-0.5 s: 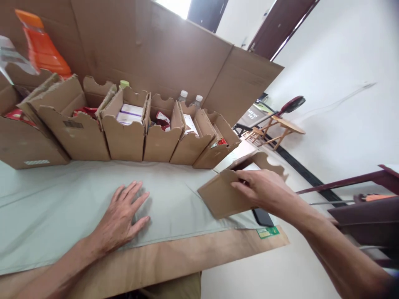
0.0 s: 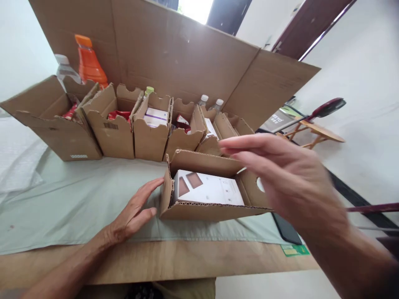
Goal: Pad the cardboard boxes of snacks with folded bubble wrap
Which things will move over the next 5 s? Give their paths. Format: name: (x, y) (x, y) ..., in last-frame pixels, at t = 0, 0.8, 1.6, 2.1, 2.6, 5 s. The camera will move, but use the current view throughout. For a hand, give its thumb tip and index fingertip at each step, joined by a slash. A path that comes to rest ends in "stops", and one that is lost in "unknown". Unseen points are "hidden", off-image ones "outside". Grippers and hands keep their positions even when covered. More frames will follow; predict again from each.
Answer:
cardboard box holding a white carton: (212, 189) (199, 168) (194, 166) (206, 167) (191, 164) (196, 160)
left hand: (153, 206)/(163, 180) (167, 189)/(163, 165) (162, 189)/(163, 170) (161, 192)/(161, 170) (155, 187)/(154, 168) (162, 218)/(169, 202)
right hand: (240, 151)/(231, 145) (235, 178)/(221, 179) (171, 180)/(178, 166) (260, 179)/(265, 168) (204, 191)/(206, 180) (210, 222)/(202, 215)

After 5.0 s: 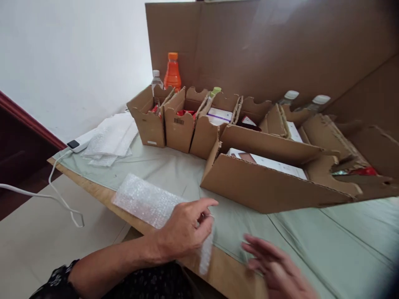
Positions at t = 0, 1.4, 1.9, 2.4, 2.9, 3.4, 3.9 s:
long bubble wrap strip: (156, 206) (220, 230) (180, 225) (172, 209) (173, 187) (172, 187) (173, 190)
left hand: (210, 217)/(219, 206) (172, 194)/(176, 178) (178, 157)/(189, 154) (155, 220)/(171, 212) (155, 202)/(161, 188) (155, 211)/(160, 198) (156, 209)/(166, 201)
right hand: (270, 257)/(259, 242) (288, 260)/(305, 253) unknown

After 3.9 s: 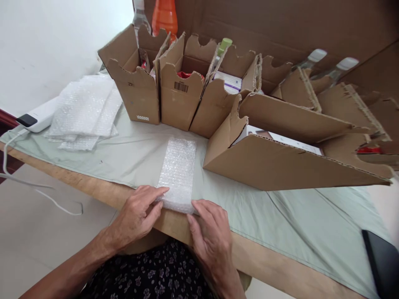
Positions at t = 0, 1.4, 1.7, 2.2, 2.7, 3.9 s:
long bubble wrap strip: (177, 177) (178, 185) (181, 192) (215, 223) (274, 123) (253, 140)
left hand: (159, 200)/(170, 190) (166, 185)/(168, 173) (164, 202)/(159, 177) (206, 218)/(202, 191) (203, 205)/(212, 199) (204, 205)/(213, 203)
right hand: (194, 216)/(189, 206) (188, 204)/(185, 192) (192, 202)/(187, 191) (242, 240)/(231, 226) (297, 109)/(286, 119) (268, 132)/(259, 139)

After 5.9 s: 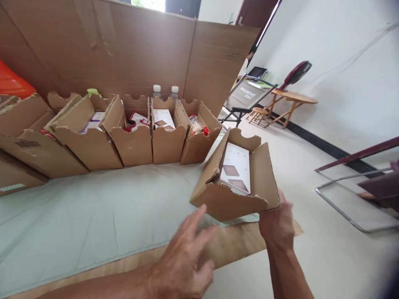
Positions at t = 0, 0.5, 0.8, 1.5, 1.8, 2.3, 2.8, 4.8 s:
cardboard box holding a white carton: (237, 179) (241, 163) (233, 141) (214, 132) stops
cardboard box holding a red bag of crackers: (199, 133) (199, 133) (199, 133) (199, 133) (198, 135) (233, 232) (217, 229) (141, 154)
left hand: (201, 258)/(216, 222) (172, 219)/(181, 198) (172, 219)/(183, 202) (171, 219)/(182, 203) (169, 211)/(174, 188) (157, 214)/(155, 178) (156, 226)/(157, 193) outside
right hand: (272, 202)/(262, 180) (237, 187)/(241, 176) (234, 159)/(234, 151) (218, 147)/(221, 132) (206, 146)/(201, 147) (278, 297)/(265, 292) (227, 272)/(230, 255) (153, 205)/(152, 197)

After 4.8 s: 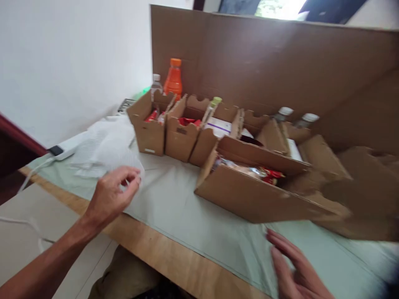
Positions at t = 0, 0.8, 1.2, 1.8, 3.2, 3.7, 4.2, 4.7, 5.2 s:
bubble wrap sheet: (125, 158) (213, 228) (207, 249) (188, 223) (174, 203) (171, 205) (175, 206) (175, 211) (176, 229)
left hand: (140, 177)/(140, 182) (199, 214)/(198, 195) unknown
right hand: (266, 251)/(262, 238) (270, 243)/(272, 248) (270, 248)/(269, 263) (225, 230)/(225, 224) (198, 258)/(196, 235) (185, 233)/(176, 232) (185, 235)/(179, 229) (183, 233)/(177, 227) (191, 241)/(185, 235)

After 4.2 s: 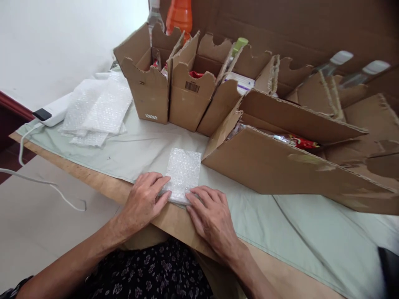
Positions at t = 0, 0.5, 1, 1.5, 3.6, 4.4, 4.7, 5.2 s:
cardboard box holding a red bag of crackers: (282, 151) (282, 151) (282, 151) (282, 151) (282, 151) (233, 181) (394, 275) outside
bubble wrap sheet: (182, 176) (182, 181) (184, 198) (197, 228) (301, 177) (301, 177) (301, 177) hidden
left hand: (168, 190)/(172, 181) (169, 186)/(174, 178) (181, 205)/(182, 184) (200, 217)/(197, 199) (208, 185)/(199, 153) (192, 195)/(179, 165) (294, 256)/(285, 203) (385, 225)/(353, 178)
right hand: (193, 203)/(186, 198) (190, 202)/(184, 195) (200, 210)/(194, 204) (208, 233)/(204, 229) outside/(392, 206) (270, 241)/(276, 225) outside outside

